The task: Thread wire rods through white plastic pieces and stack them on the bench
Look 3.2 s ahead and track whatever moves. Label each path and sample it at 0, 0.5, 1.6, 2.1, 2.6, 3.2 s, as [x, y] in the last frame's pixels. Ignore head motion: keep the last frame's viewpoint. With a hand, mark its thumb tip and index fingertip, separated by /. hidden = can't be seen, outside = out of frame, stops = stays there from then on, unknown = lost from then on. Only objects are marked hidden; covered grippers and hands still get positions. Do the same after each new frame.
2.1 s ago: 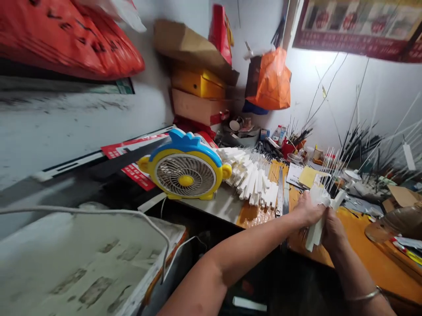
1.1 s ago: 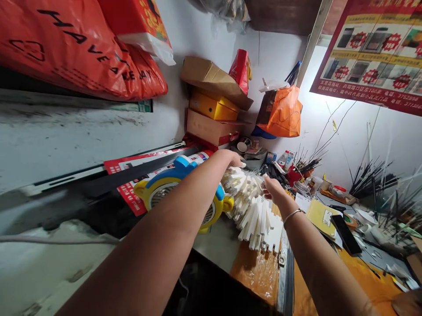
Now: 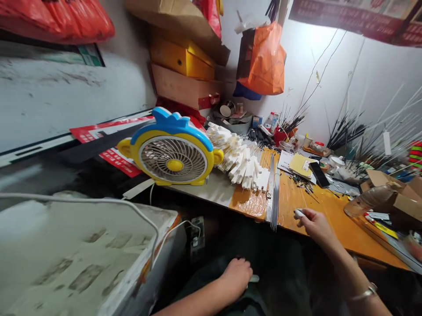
white plastic piece: [253, 278] [252, 256] [254, 263] [254, 265] [259, 270] [258, 271]
left hand: [245, 285]/[252, 281] [245, 264]/[248, 260] [254, 267]/[260, 258] [252, 269]/[258, 259] [255, 278]/[262, 271] [256, 280]/[258, 280]

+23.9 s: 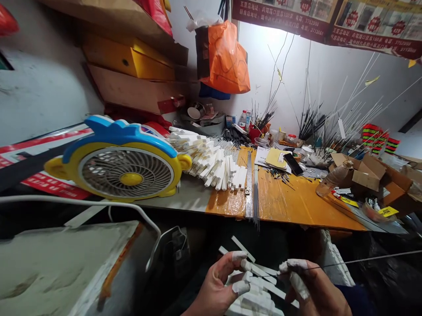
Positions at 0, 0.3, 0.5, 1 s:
thin wire rod: hidden hidden [308, 239] [285, 244]
white plastic piece: [243, 277] [249, 283] [253, 281] [250, 274]
left hand: [249, 285]/[245, 259] [255, 293]/[253, 268] [262, 290]/[258, 295] [257, 277]/[251, 286]

